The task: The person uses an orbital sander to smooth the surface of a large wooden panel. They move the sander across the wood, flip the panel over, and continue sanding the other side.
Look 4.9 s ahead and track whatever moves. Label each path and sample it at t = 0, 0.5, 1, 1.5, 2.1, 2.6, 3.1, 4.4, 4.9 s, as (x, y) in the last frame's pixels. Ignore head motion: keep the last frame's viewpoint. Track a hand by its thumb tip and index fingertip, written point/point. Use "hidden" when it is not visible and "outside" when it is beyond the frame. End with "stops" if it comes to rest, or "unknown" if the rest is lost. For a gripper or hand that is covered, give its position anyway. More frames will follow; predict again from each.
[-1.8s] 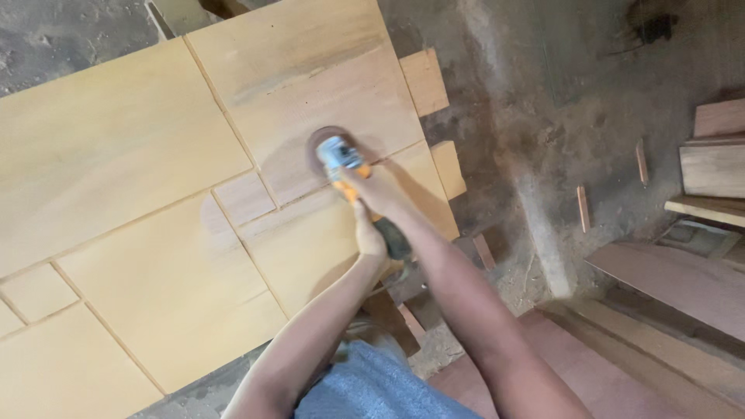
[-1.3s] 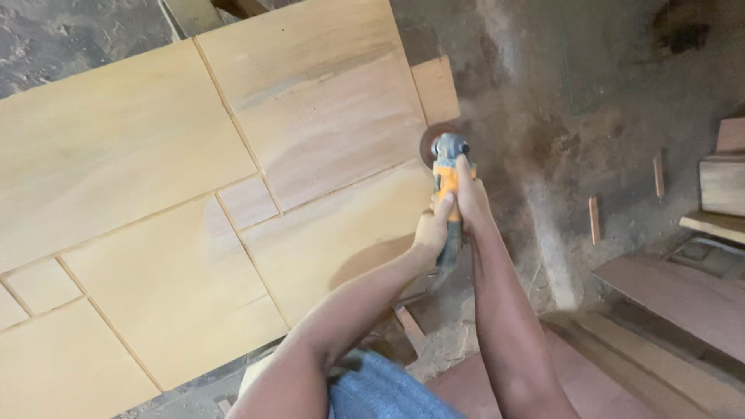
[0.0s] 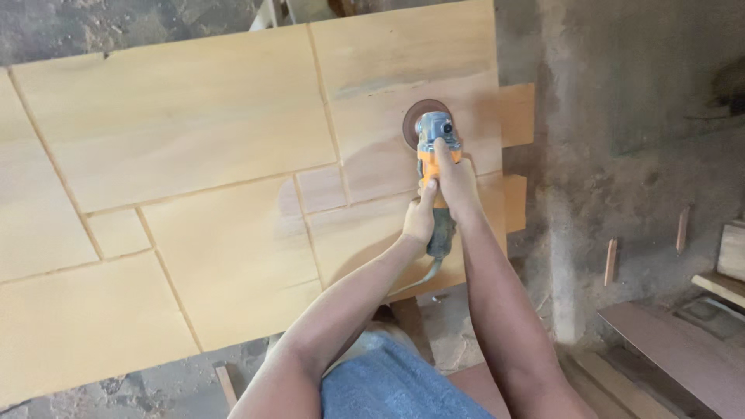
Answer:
orange and black corded sander: (438, 172) (364, 189) (469, 157) (475, 149) (394, 154) (436, 168) (501, 164) (499, 143) (443, 120)
left hand: (431, 182)/(449, 206) (359, 204)/(382, 194) (462, 168)/(478, 192) (469, 158)/(478, 187) (382, 165)/(409, 181) (428, 179)/(445, 174) (492, 174)/(496, 206) (496, 143)/(500, 176) (437, 127)/(457, 157)
right hand: (441, 143)/(426, 159) (351, 171)/(359, 181) (476, 128)/(459, 147) (492, 115)/(468, 136) (385, 123)/(382, 143) (434, 142)/(431, 161) (514, 136)/(483, 163) (521, 103)/(492, 123) (449, 82)/(434, 111)

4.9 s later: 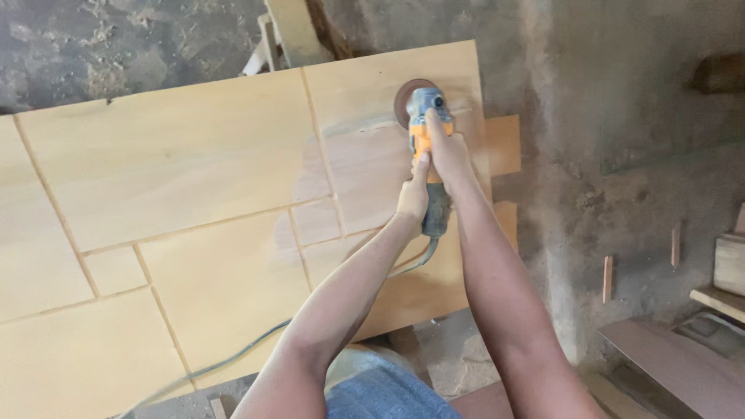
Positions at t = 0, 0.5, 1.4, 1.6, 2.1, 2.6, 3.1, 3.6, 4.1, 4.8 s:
orange and black corded sander: (428, 149) (364, 171) (380, 172) (358, 191) (411, 181) (482, 156) (470, 133) (391, 133) (395, 127) (410, 122)
left hand: (423, 156)/(444, 183) (358, 182)/(383, 182) (372, 187)/(403, 194) (358, 205)/(380, 191) (404, 191)/(436, 199) (478, 161)/(488, 186) (465, 133)/(479, 164) (384, 142)/(413, 164) (388, 134)/(417, 145) (401, 125)/(429, 152)
right hand: (432, 114)/(419, 141) (346, 143)/(352, 159) (367, 151)/(372, 160) (342, 173)/(356, 181) (404, 160)/(409, 168) (496, 120)/(473, 141) (479, 87)/(460, 112) (382, 99)/(384, 126) (383, 94)/(395, 117) (406, 82)/(400, 110)

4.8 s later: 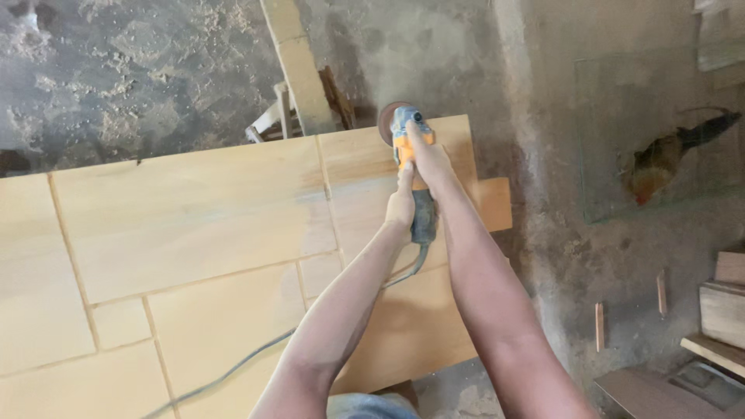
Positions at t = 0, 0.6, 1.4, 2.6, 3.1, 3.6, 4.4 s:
orange and black corded sander: (414, 161) (411, 160) (473, 172) (461, 174) (445, 181) (486, 162) (473, 223)
left hand: (406, 163)/(432, 188) (404, 165)/(432, 180) (472, 175)/(483, 205) (457, 177)/(474, 207) (441, 190)/(462, 207) (489, 160)/(499, 196) (469, 226)/(477, 255)
right hand: (412, 125)/(406, 149) (400, 129)/(404, 151) (487, 137)/(471, 163) (468, 142)/(454, 165) (446, 154)/(444, 170) (502, 126)/(485, 154) (487, 195)/(467, 206)

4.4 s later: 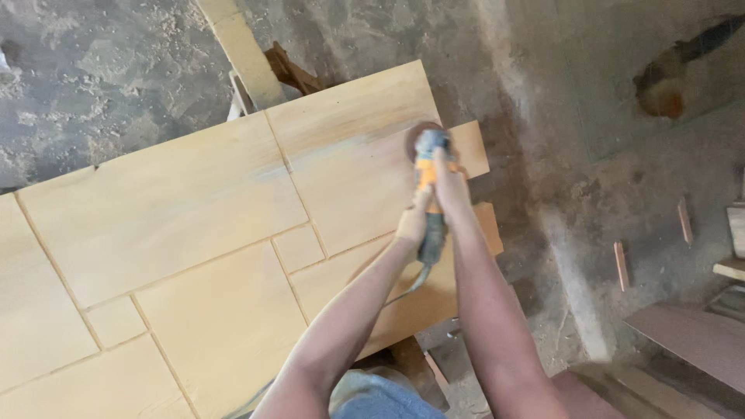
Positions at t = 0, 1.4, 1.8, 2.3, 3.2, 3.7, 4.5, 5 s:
orange and black corded sander: (433, 184) (433, 207) (411, 206) (440, 177) (433, 227) (316, 311) outside outside
left hand: (428, 187)/(444, 215) (428, 211)/(451, 236) (411, 214)/(437, 224) (433, 183)/(452, 209) (430, 240)/(446, 244) (303, 330)/(334, 326) outside outside
right hand: (440, 152)/(427, 168) (432, 181)/(425, 203) (411, 183)/(411, 196) (445, 146)/(436, 163) (435, 207)/(430, 216) (294, 337)/(304, 315) outside/(227, 416) outside

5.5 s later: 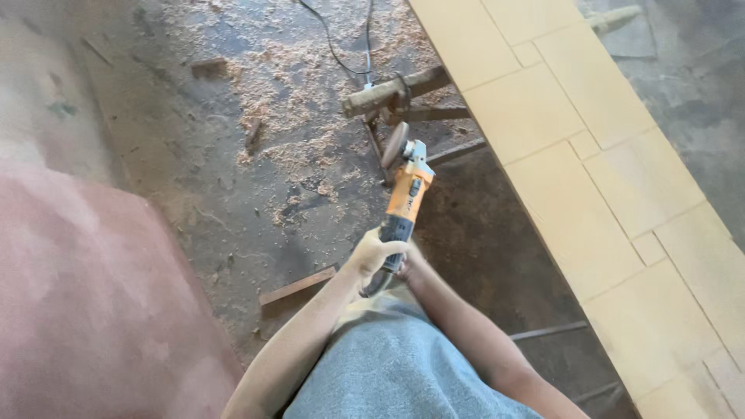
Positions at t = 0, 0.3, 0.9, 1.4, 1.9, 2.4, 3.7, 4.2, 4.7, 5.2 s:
orange and black corded sander: (404, 204) (317, 144) (270, 50) (305, 6) (328, 6) outside (388, 53) stops
left hand: (405, 246)/(402, 239) (332, 194)/(328, 190) (281, 108)/(277, 112) (304, 58)/(297, 62) (321, 46)/(305, 39) (316, 20)/(302, 10) (412, 128)/(399, 126) (534, 173)/(552, 147) (540, 178)/(555, 155) (550, 210)/(571, 190)
right hand: (396, 224)/(383, 232) (449, 138)/(440, 141) (396, 13)/(390, 8) (377, 81)/(380, 77) (356, 111)/(357, 113) (334, 125)/(331, 129) (467, 248)/(460, 251) (520, 266)/(519, 275) (528, 264)/(534, 278) (567, 275)/(593, 298)

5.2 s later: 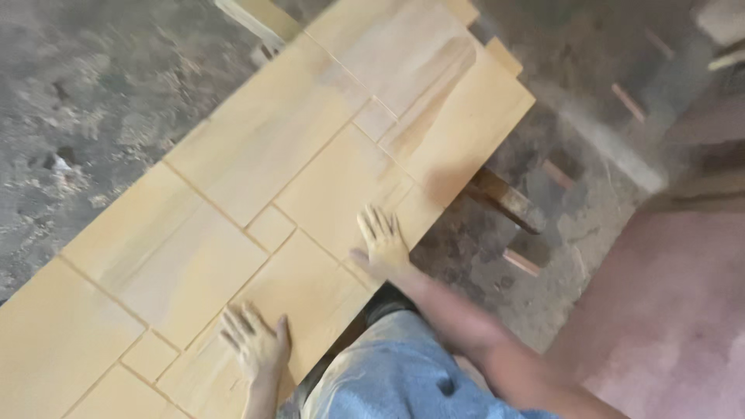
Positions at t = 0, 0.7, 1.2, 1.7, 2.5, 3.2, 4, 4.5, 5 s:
large grooved wooden panel: (250, 239) (250, 239) (250, 239) (238, 280) (239, 271) (245, 272) (171, 176) (151, 114) (196, 137)
left hand: (283, 317)/(241, 303) (309, 135)/(271, 114) (185, 353)/(139, 391) outside (238, 401)/(239, 402) (241, 403)/(242, 406) outside outside unknown
right hand: (351, 255)/(362, 215) (309, 135)/(315, 99) (428, 176)/(455, 142) (457, 145)/(463, 160) (448, 130)/(449, 139) (457, 132)/(459, 142) outside outside (306, 142)/(295, 169)

